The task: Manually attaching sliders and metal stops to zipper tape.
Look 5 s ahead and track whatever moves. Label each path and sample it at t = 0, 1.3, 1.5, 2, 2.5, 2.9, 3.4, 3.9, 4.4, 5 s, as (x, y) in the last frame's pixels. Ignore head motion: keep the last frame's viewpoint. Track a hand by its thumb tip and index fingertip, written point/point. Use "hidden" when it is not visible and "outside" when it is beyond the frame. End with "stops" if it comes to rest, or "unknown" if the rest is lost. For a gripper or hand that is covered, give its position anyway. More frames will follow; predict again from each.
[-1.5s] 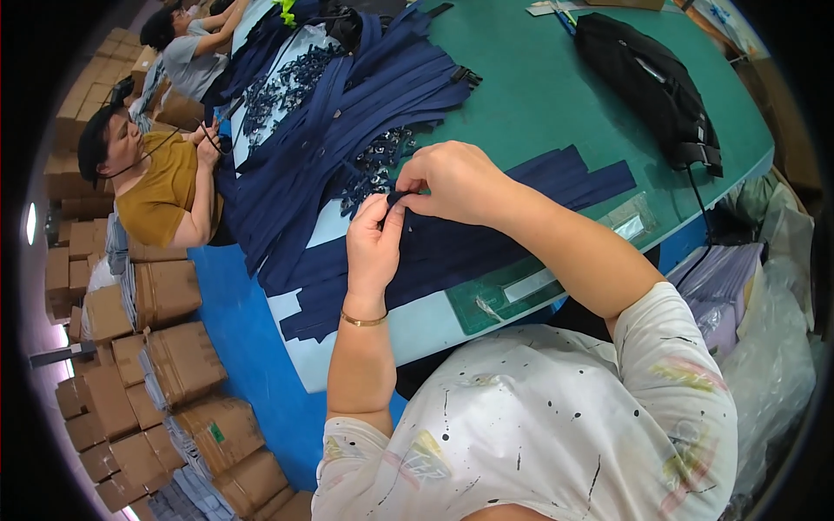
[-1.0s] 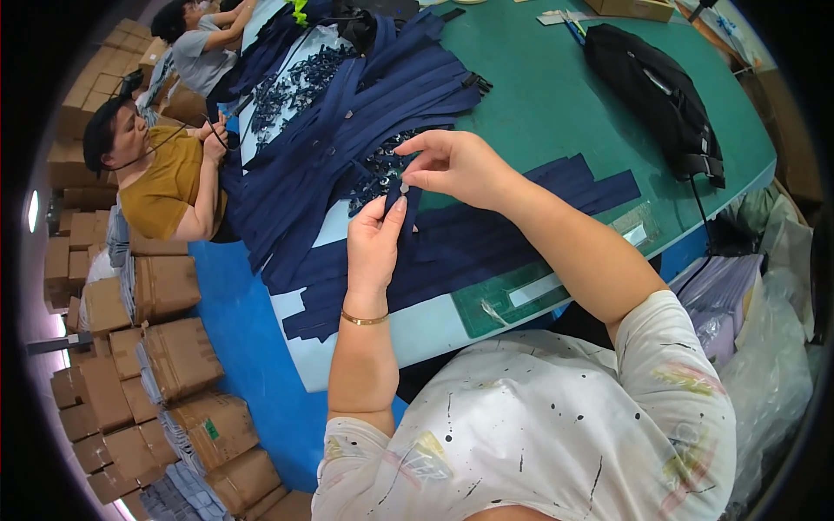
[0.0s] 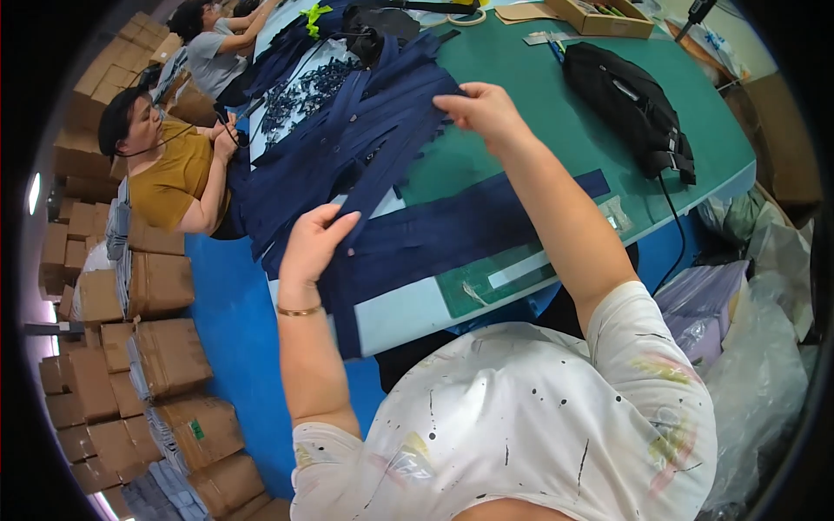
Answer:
navy zipper tape with slider: (354, 214) (324, 141) stops
navy zipper tape: hidden (407, 278) (399, 279) (384, 283) (368, 293) (367, 294) (360, 303) (380, 266) (381, 260) (390, 258)
left hand: (357, 216)/(358, 223) (492, 242)/(487, 221) (491, 241)/(485, 230) (473, 222)/(467, 212) (470, 223)/(471, 214) (453, 215)/(454, 206) (406, 189)/(421, 191) (351, 178)/(359, 174) (373, 185)/(378, 183) (396, 189)/(397, 184)
right hand: (434, 103)/(444, 108) (539, 230)/(544, 219) (518, 208)/(525, 190) (490, 218)/(474, 195) (488, 205)/(497, 188) (473, 202)/(485, 182) (452, 192)/(458, 182) (404, 178)/(404, 169) (436, 160)/(427, 146) (419, 171)/(415, 162)

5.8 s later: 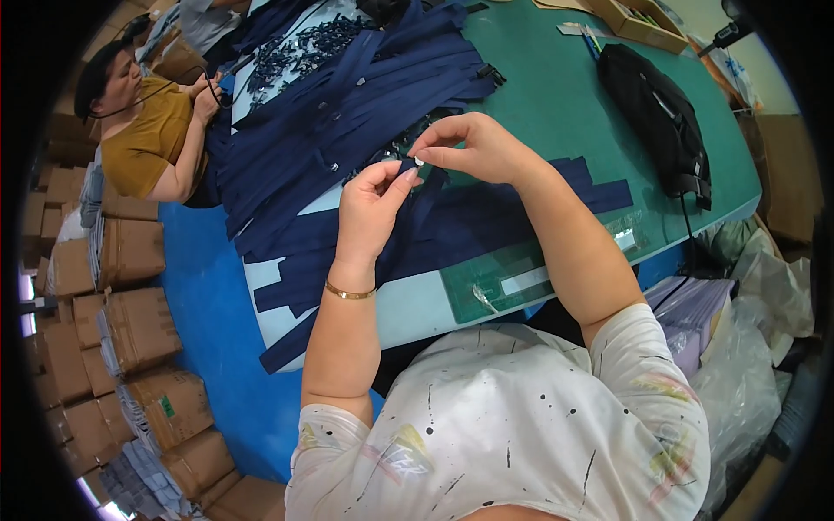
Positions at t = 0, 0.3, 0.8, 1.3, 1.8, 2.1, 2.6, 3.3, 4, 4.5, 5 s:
navy zipper tape: (391, 254) (392, 253) (376, 241) (384, 237) stops
small metal zipper slider: (418, 162) (409, 159) (352, 149) (378, 153) (391, 155) (397, 159) (402, 166) (401, 155) stops
left hand: (412, 175)/(415, 168) (406, 165)/(405, 158) (355, 153)/(349, 138) (379, 158)/(375, 142) (380, 162)/(387, 143) (385, 167)/(394, 147) (389, 171)/(400, 153) (391, 163)/(395, 156) (394, 163)/(400, 156) (403, 165)/(408, 177) (402, 167)/(405, 180)
right hand: (422, 155)/(419, 152) (418, 150)/(412, 151) (424, 165)/(426, 158) (401, 165)/(396, 153) (408, 158)/(409, 148) (408, 164)/(413, 160) (412, 169)/(419, 158) (411, 161)/(396, 145) stops

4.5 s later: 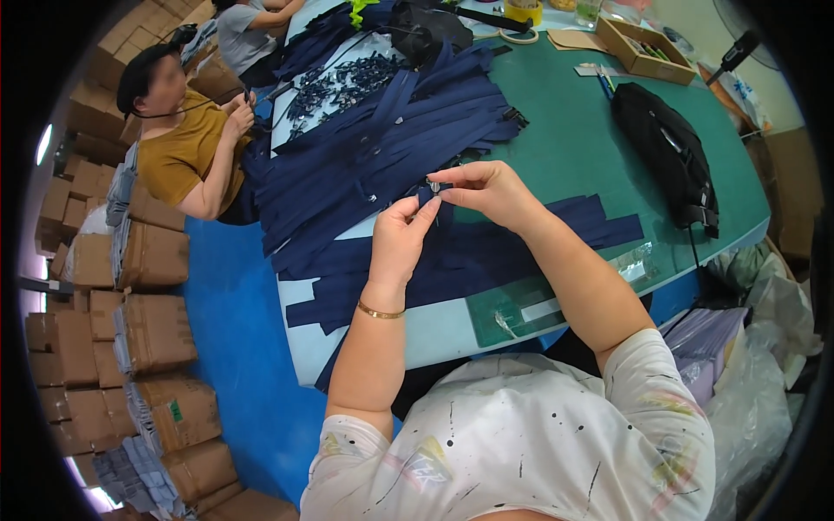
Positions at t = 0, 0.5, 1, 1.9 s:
right hand: (444, 196)/(431, 179) (446, 198)/(433, 183) (448, 199)/(435, 184) (448, 194)/(446, 186)

